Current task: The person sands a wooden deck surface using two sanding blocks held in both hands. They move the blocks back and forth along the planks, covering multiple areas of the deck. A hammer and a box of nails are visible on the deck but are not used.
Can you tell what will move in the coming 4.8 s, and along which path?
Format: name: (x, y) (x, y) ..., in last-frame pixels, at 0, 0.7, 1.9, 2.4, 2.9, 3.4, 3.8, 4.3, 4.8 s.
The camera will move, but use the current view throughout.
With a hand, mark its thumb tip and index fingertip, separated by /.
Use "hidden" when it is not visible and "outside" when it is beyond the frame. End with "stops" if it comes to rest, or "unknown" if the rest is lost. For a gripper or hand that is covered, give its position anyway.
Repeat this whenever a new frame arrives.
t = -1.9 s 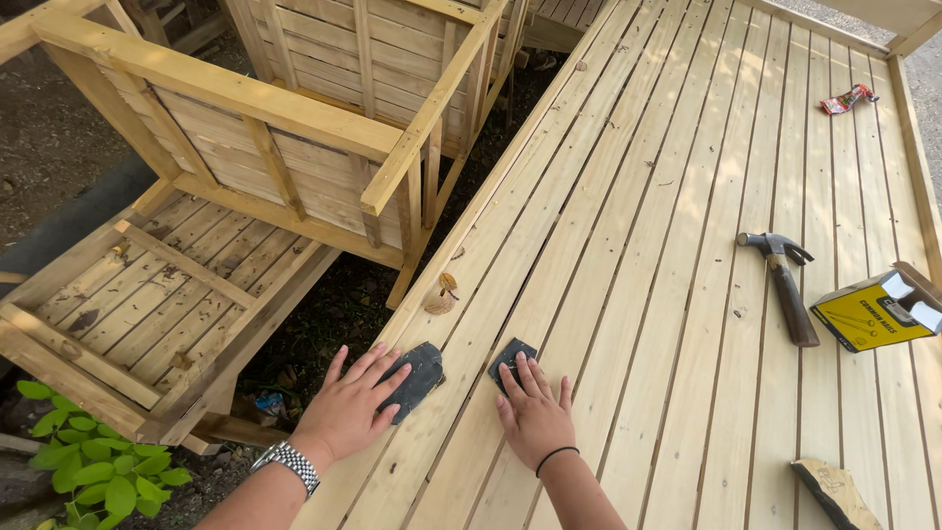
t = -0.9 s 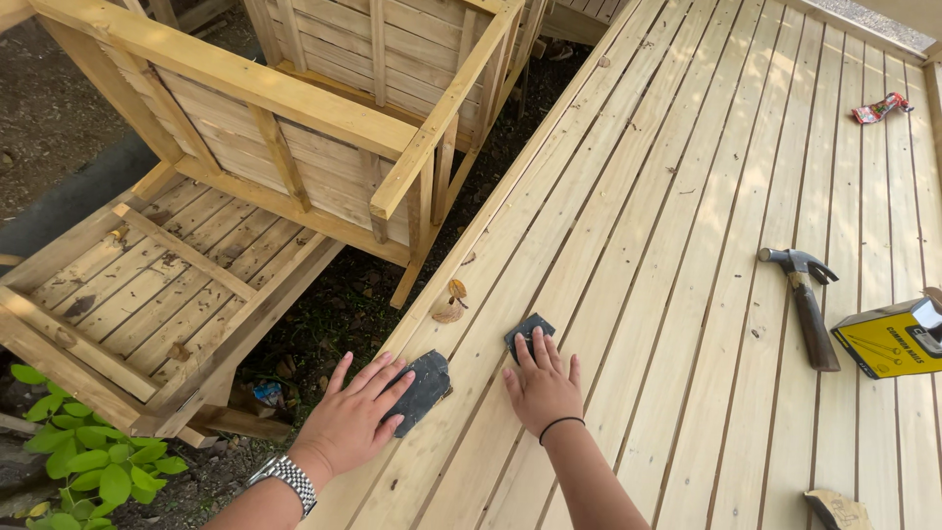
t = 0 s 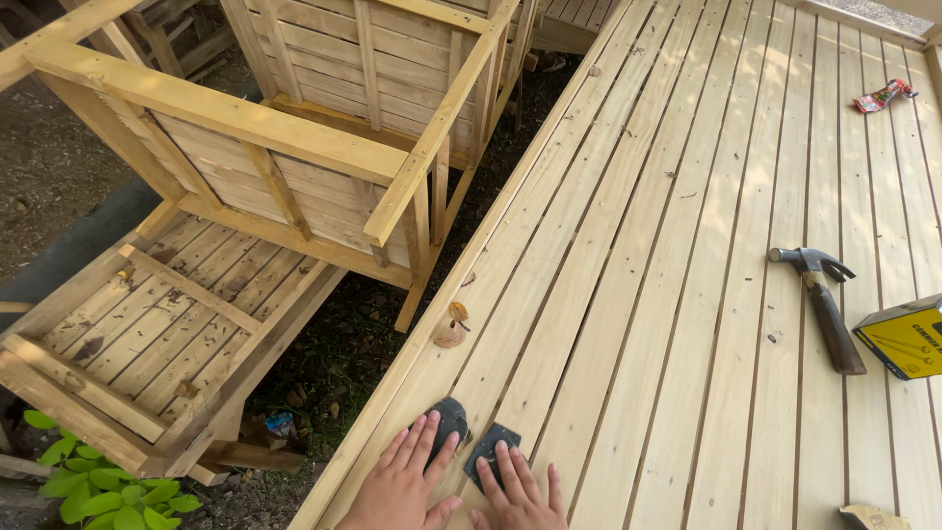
long dark sanding block: (442, 433) (471, 326) (481, 332) (474, 365) (474, 365) (474, 365) (474, 365) (481, 377) (488, 376)
small square dark sanding block: (493, 456) (530, 355) (547, 343) (544, 346) (555, 329) (545, 348) (536, 369) (534, 401) (538, 391)
left hand: (457, 482)/(448, 424) (493, 375)/(475, 333) (501, 350)/(482, 343) (485, 299)/(497, 289) (441, 283)/(458, 246) (480, 317)/(488, 299) (462, 309)/(467, 270) (493, 420)/(494, 375) (498, 418)/(497, 374)
right hand: (474, 486)/(486, 433) (507, 400)/(519, 366) (522, 376)/(535, 348) (518, 381)/(531, 352) (529, 363)/(541, 334) (517, 388)/(532, 355) (512, 399)/(529, 365) (508, 421)/(529, 386) (521, 424)/(530, 386)

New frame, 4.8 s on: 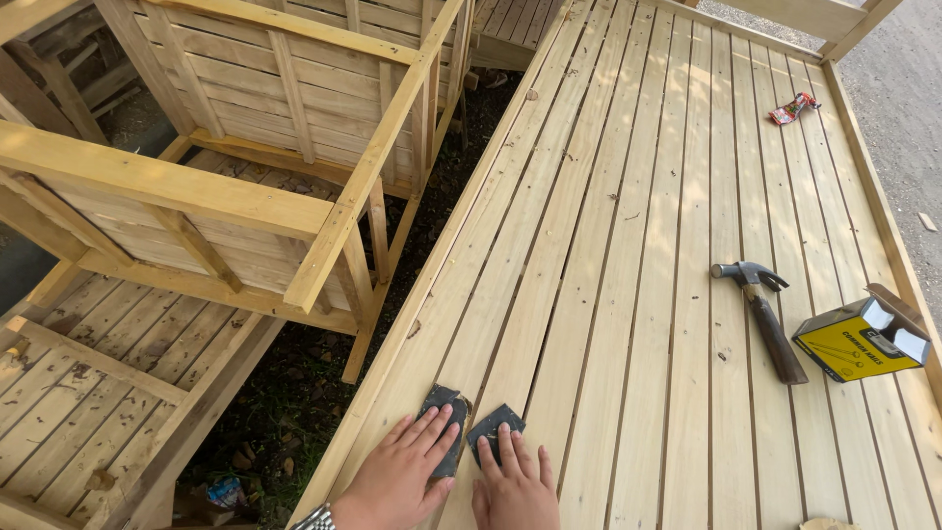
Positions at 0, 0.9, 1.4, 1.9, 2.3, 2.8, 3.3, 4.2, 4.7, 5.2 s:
long dark sanding block: (442, 427) (466, 393) (463, 373) (473, 346) (449, 400) (431, 400) stops
small square dark sanding block: (496, 433) (500, 414) (507, 363) (509, 345) (518, 328) (509, 327) (527, 318) (529, 343) (511, 379) (498, 362)
left hand: (454, 475)/(451, 423) (443, 419)/(455, 398) (483, 443)/(471, 379) (489, 416)/(481, 351) (449, 445)/(456, 399) (441, 452)/(434, 402) (444, 453)/(436, 394) stops
right hand: (481, 473)/(488, 428) (481, 455)/(492, 413) (491, 401)/(500, 364) (495, 384)/(503, 348) (507, 361)/(513, 329) (499, 363)/(503, 333) (514, 353)/(521, 321) (488, 368)/(527, 336) (477, 409)/(510, 371) (477, 395)/(498, 356)

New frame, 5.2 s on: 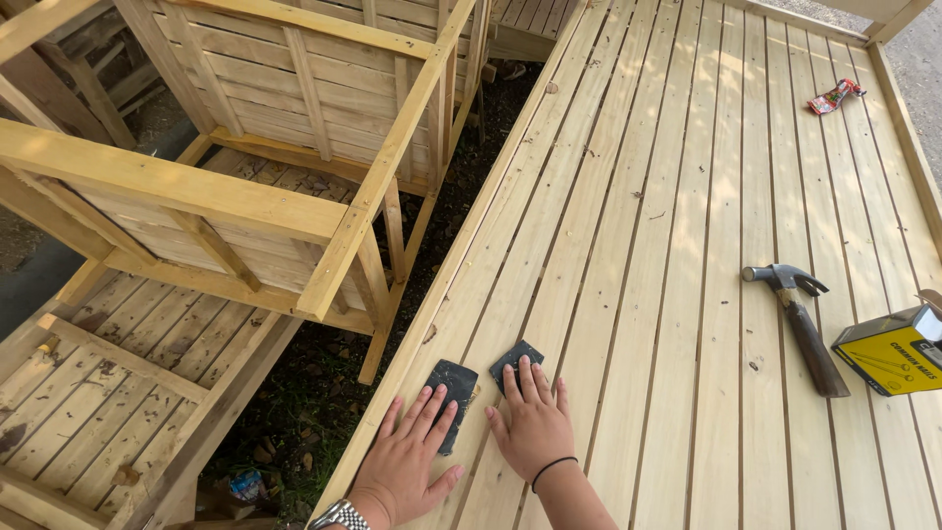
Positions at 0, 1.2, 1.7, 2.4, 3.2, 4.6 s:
long dark sanding block: (445, 403) (446, 404) (445, 404) (446, 405) (446, 404) (473, 397)
small square dark sanding block: (515, 367) (528, 363) (481, 477) (568, 377) (563, 370) (572, 401)
left hand: (461, 465)/(450, 400) (459, 462)/(448, 398) (460, 464)/(447, 402) (458, 462)/(446, 403) (458, 462)/(447, 402) (484, 455)/(473, 394)
right hand: (493, 400)/(515, 360) (508, 396)/(524, 361) (475, 515)/(480, 467) (577, 403)/(557, 387) (582, 387)/(562, 382) (587, 411)/(562, 398)

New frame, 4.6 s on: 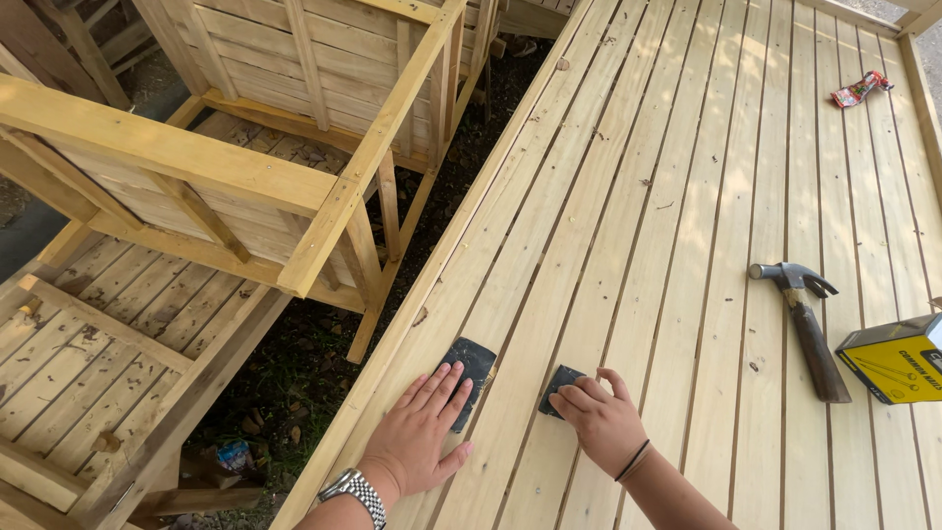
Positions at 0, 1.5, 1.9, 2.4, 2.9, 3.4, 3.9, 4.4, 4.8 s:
small square dark sanding block: (564, 392) (571, 365) (549, 362) (557, 353) (563, 343) (570, 326) (546, 422) (560, 400) (582, 350)
right hand: (578, 403)/(554, 388) (590, 367)/(560, 367) (566, 362)/(545, 361) (571, 369)/(554, 360) (578, 363)/(556, 349) (582, 354)/(562, 335) (556, 445)/(545, 428) (533, 431)/(557, 388) (546, 372)/(581, 342)

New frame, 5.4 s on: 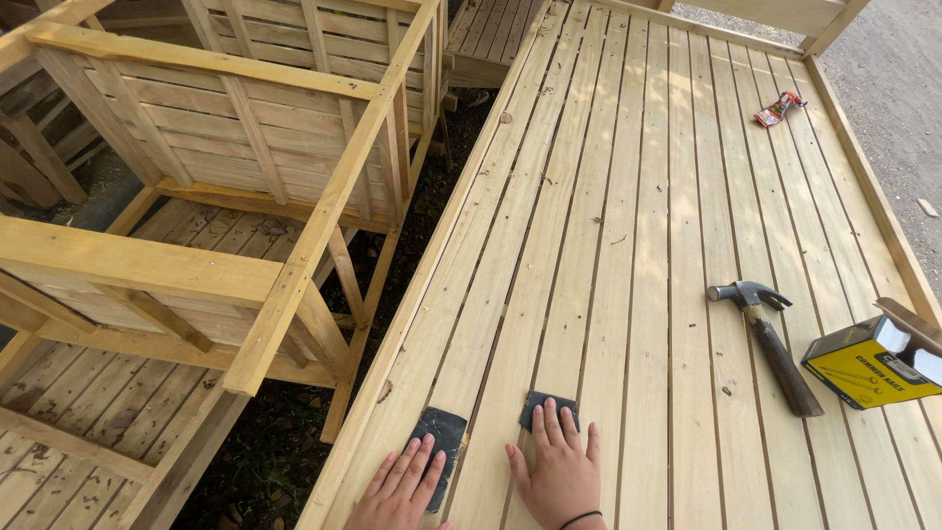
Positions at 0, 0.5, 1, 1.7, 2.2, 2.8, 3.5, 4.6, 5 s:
long dark sanding block: (433, 456) (433, 455) (433, 456) (435, 453) (435, 451) (435, 451) (429, 446) outside outside
small square dark sanding block: (549, 415) (557, 394) (548, 405) (508, 419) (500, 394) (484, 464) (474, 514) outside outside
left hand: (455, 516)/(441, 447) (441, 492)/(445, 447) (452, 517)/(438, 451) (455, 520)/(437, 450) (456, 523)/(437, 451) (452, 517)/(438, 447) (434, 500)/(431, 442) outside outside
right hand: (516, 435)/(545, 400) (527, 414)/(552, 382) (513, 438)/(541, 403) (477, 449)/(502, 405) (472, 416)/(495, 379) (456, 492)/(475, 440) outside/(465, 487) outside outside

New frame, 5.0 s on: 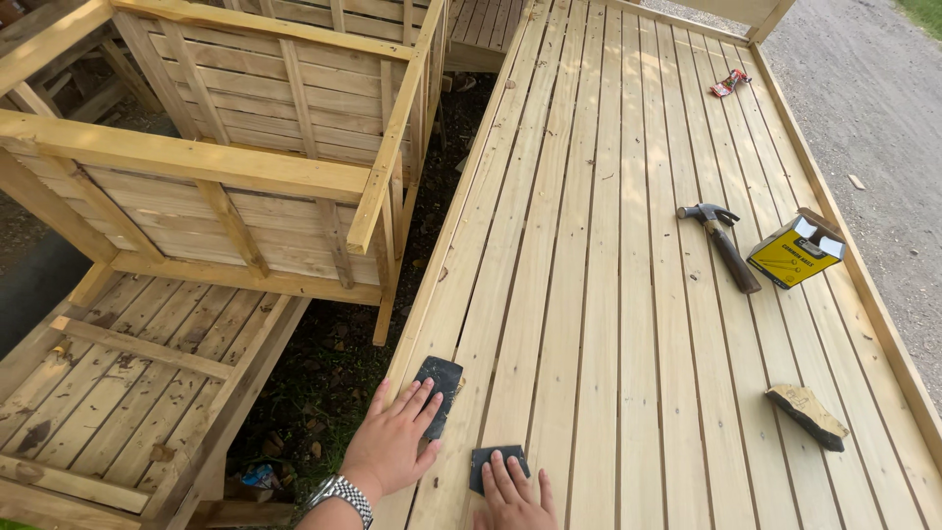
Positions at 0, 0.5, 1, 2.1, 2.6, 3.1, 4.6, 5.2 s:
small square dark sanding block: (499, 468) (499, 453) (500, 438) (497, 444) (506, 422) (516, 384) (511, 421) (512, 396)
right hand: (481, 499)/(492, 455) (477, 494)/(491, 452) (473, 471)/(493, 436) (470, 476)/(491, 437) (481, 458)/(501, 422) (490, 419)/(509, 385) (486, 453)/(504, 413) (484, 426)/(504, 391)

